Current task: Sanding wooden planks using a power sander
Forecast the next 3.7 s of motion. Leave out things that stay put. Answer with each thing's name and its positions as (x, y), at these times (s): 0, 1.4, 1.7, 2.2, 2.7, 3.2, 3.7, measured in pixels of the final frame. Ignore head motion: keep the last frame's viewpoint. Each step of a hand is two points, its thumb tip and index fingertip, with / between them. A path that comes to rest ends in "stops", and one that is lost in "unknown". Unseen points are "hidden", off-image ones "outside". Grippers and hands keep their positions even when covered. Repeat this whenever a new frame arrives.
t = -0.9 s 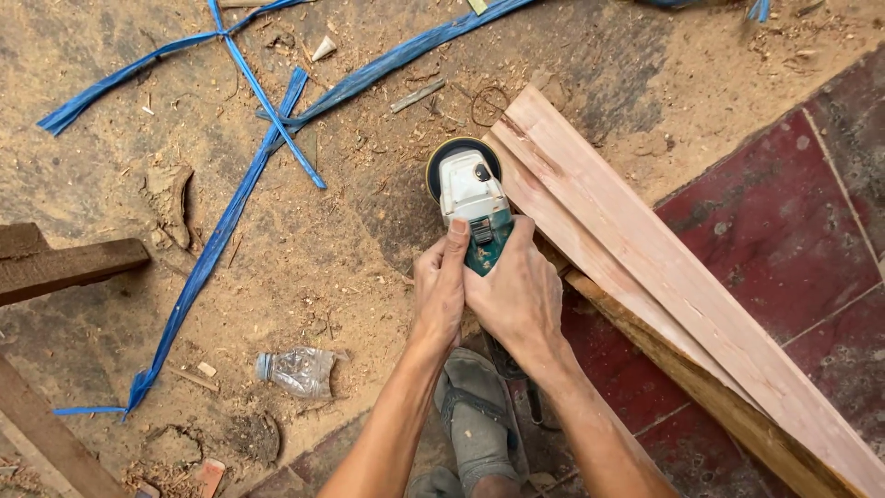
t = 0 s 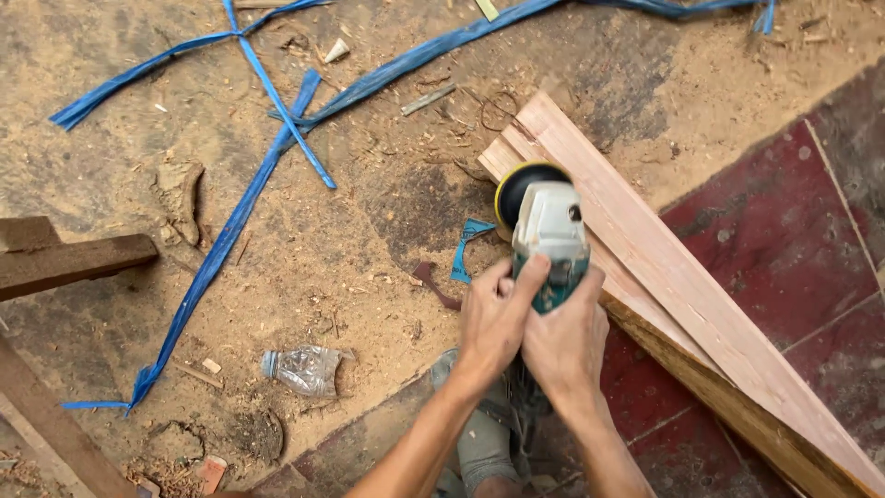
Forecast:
teal and silver power sander: (549, 259) (565, 194) (556, 206) (541, 223) (361, 273) (360, 294) (391, 270)
left hand: (543, 262)/(538, 280) (586, 165)/(566, 202) (558, 180)/(548, 228) (546, 206)/(540, 238) (372, 281)/(376, 283) (380, 299)/(383, 302) (208, 422)/(231, 367)
right hand: (508, 278)/(566, 275) (520, 191)/(590, 195) (515, 208)/(581, 214) (494, 224)/(560, 226) (348, 302)/(382, 264) (350, 327)/(379, 289) (363, 307)/(403, 265)

